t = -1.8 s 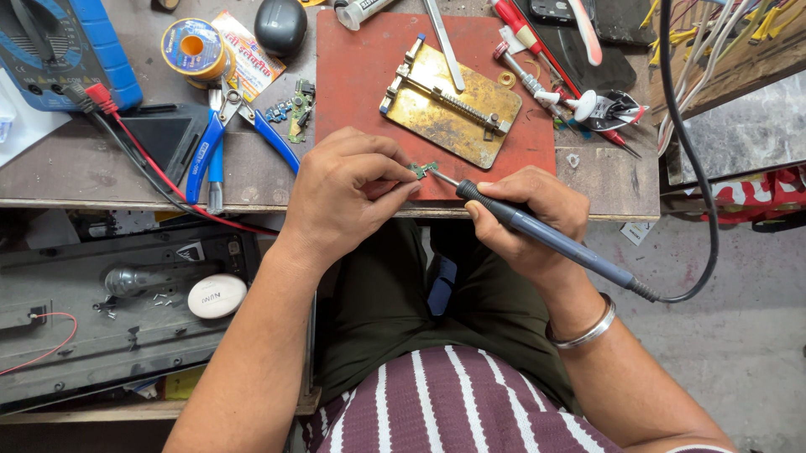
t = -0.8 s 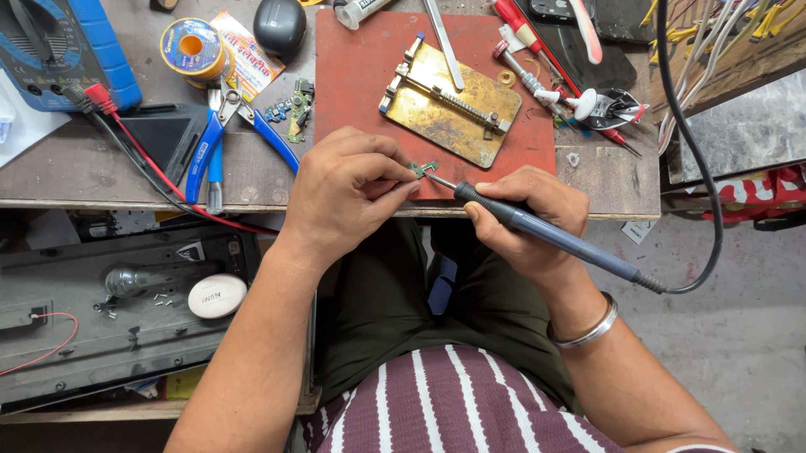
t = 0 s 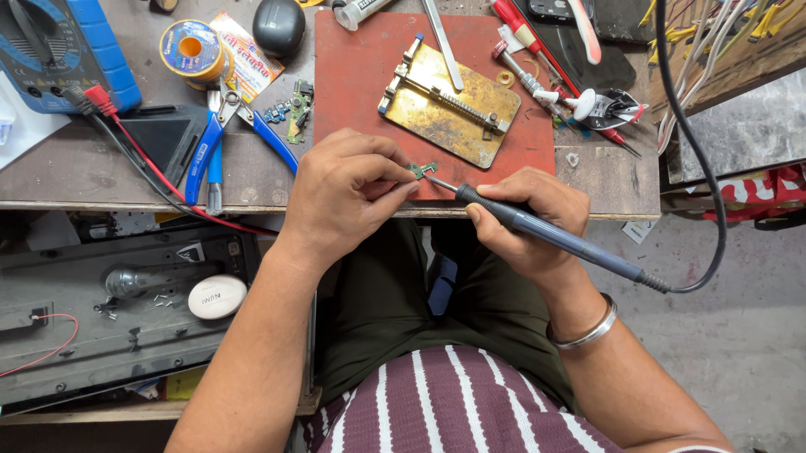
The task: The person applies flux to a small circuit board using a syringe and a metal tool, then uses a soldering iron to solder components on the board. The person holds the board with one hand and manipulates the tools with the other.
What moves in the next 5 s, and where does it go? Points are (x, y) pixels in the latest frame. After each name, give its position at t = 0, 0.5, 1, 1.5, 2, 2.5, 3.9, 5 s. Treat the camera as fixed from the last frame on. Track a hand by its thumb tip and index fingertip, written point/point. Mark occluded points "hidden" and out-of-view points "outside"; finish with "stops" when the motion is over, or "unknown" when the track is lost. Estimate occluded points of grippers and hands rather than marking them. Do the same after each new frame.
blue-grey corded soldering iron: (547, 230) (593, 216) (589, 214) (585, 216) (583, 217) (578, 216) (560, 221) (560, 221)
left hand: (411, 188)/(403, 179) (409, 177)/(401, 172) (413, 180)/(406, 174) (418, 186)/(420, 158) (417, 189)/(425, 153) (409, 194)/(416, 166) stops
right hand: (471, 202)/(485, 190) (523, 191)/(539, 183) (514, 191)/(531, 179) (508, 191)/(525, 180) (508, 190)/(522, 179) (504, 190)/(518, 178) (486, 196)/(501, 186) (484, 196)/(500, 186)

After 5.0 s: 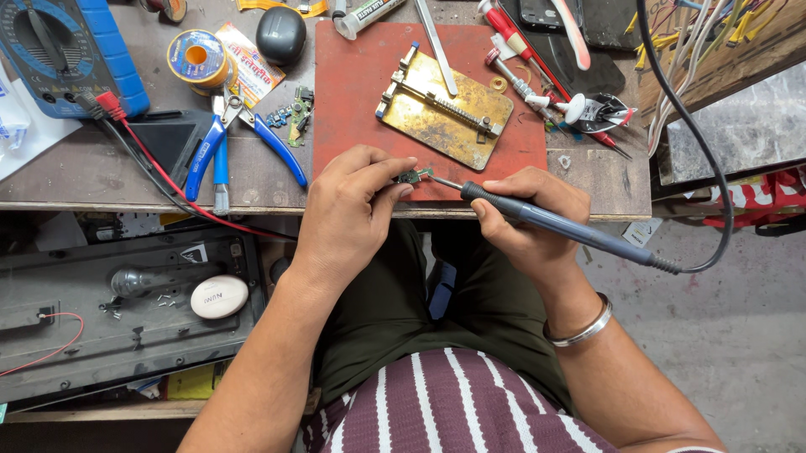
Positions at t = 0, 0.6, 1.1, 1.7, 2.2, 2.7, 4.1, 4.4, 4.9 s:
blue-grey corded soldering iron: (550, 221) (564, 219) (576, 213) (545, 218) (537, 229) (532, 229) (536, 229) (529, 229) (523, 234)
right hand: (477, 198)/(492, 187) (495, 199)/(510, 187) (502, 195)/(518, 184) (477, 195)/(493, 185) (471, 199)/(488, 191) (469, 199)/(484, 189) (472, 199)/(487, 191) (465, 198)/(484, 188) (461, 203)/(479, 192)

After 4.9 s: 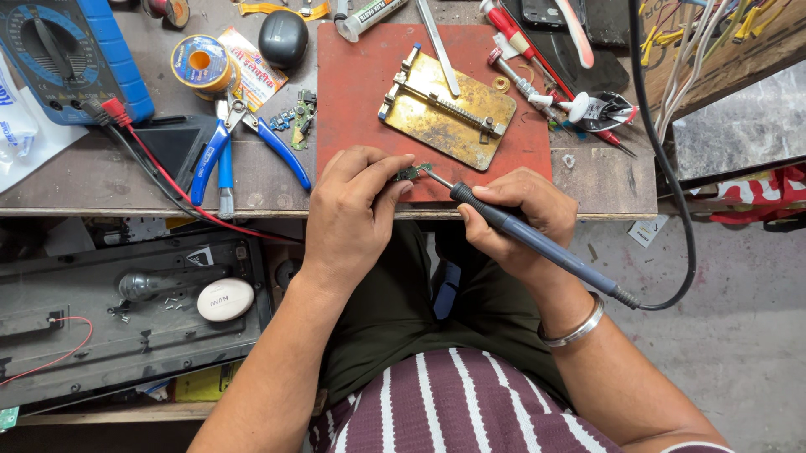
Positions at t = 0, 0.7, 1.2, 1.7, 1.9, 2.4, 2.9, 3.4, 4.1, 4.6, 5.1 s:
blue-grey corded soldering iron: (528, 235) (528, 235) (528, 236) (527, 237) (529, 235) (530, 236) (526, 236) (526, 236) (523, 236) (564, 225) (557, 225)
right hand: (465, 204)/(483, 193) (465, 203)/(485, 193) (466, 204)/(483, 192) (466, 204)/(483, 193) (467, 202)/(485, 192) (467, 202)/(486, 192) (464, 203)/(482, 193) (462, 204)/(481, 194) (460, 206)/(478, 196) (494, 199)/(512, 191) (486, 200)/(506, 189)

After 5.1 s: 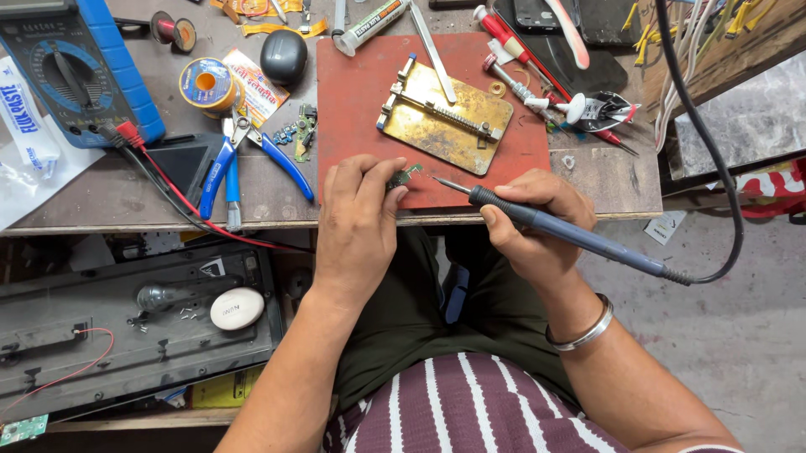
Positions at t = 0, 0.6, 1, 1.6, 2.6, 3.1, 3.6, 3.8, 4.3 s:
blue-grey corded soldering iron: (557, 228) (551, 216) (536, 214) (527, 223) (523, 226) (525, 226) (548, 214) stops
left hand: (400, 190)/(398, 159) (401, 182)/(400, 153) (401, 182)/(400, 156) (401, 182)/(398, 157) (401, 182)/(399, 158) (401, 182)/(399, 158) (399, 179)/(398, 158) (389, 174)/(394, 158) (389, 171)/(392, 169)
right hand: (486, 205)/(505, 193) (484, 188)/(504, 173) (467, 193)/(480, 182) (460, 195)/(476, 183) (457, 200)/(471, 185) (458, 198)/(473, 186) (483, 188)/(499, 174) stops

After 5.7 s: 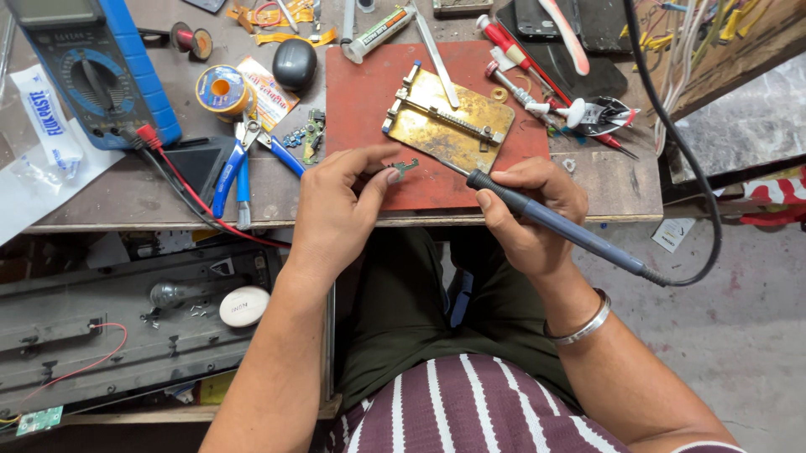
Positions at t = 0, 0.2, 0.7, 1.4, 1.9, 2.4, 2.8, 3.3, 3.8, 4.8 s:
small green circuit board: (402, 167) (404, 166) (397, 167) (402, 182) (399, 183) (396, 184) (394, 185) (393, 183) (395, 177) (398, 174)
blue-grey corded soldering iron: (549, 219) (551, 217) (554, 215) (572, 195) (569, 193) (576, 193) (575, 194) (573, 194) (567, 194) (519, 224)
left hand: (393, 172)/(393, 153) (396, 173)/(396, 161) (393, 173)/(385, 171) (396, 191)/(384, 188) (395, 194)/(383, 192) (395, 197)/(379, 195) (392, 199)/(376, 199) (391, 197)/(379, 195) (389, 186)/(377, 181) (395, 190)/(389, 186)
right hand: (485, 191)/(500, 179) (487, 191)/(502, 179) (489, 190)/(504, 177) (508, 180)/(525, 167) (509, 173)/(528, 163) (513, 172)/(535, 160) (517, 171)/(537, 164) (511, 172)/(531, 166) (507, 176)/(526, 164) (455, 203)/(469, 191)

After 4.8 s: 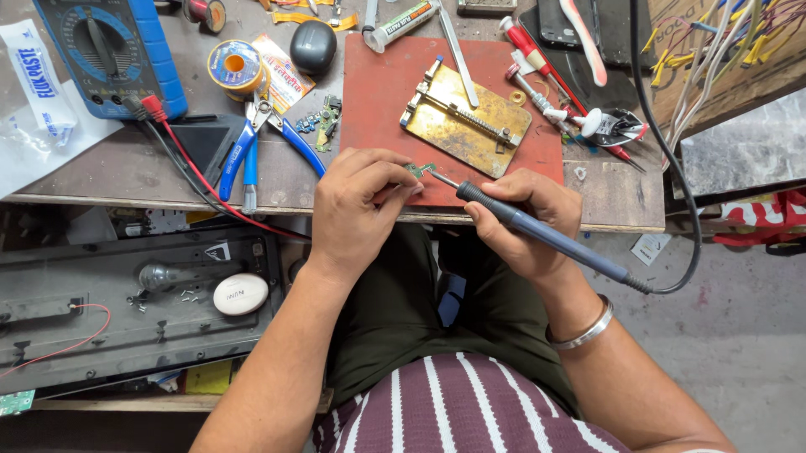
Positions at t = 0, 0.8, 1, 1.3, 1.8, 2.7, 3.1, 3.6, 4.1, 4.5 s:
blue-grey corded soldering iron: (535, 228) (530, 231) (530, 233) (529, 236) (530, 236) (524, 241) (523, 242) (576, 220) (557, 225) (534, 227)
right hand: (472, 204)/(488, 192) (468, 207)/(484, 194) (467, 207)/(485, 196) (467, 208)/(486, 196) (467, 207)/(486, 196) (464, 212)/(481, 198) (464, 212)/(481, 198) (515, 192)/(536, 190) (494, 198)/(510, 187) (471, 204)/(487, 188)

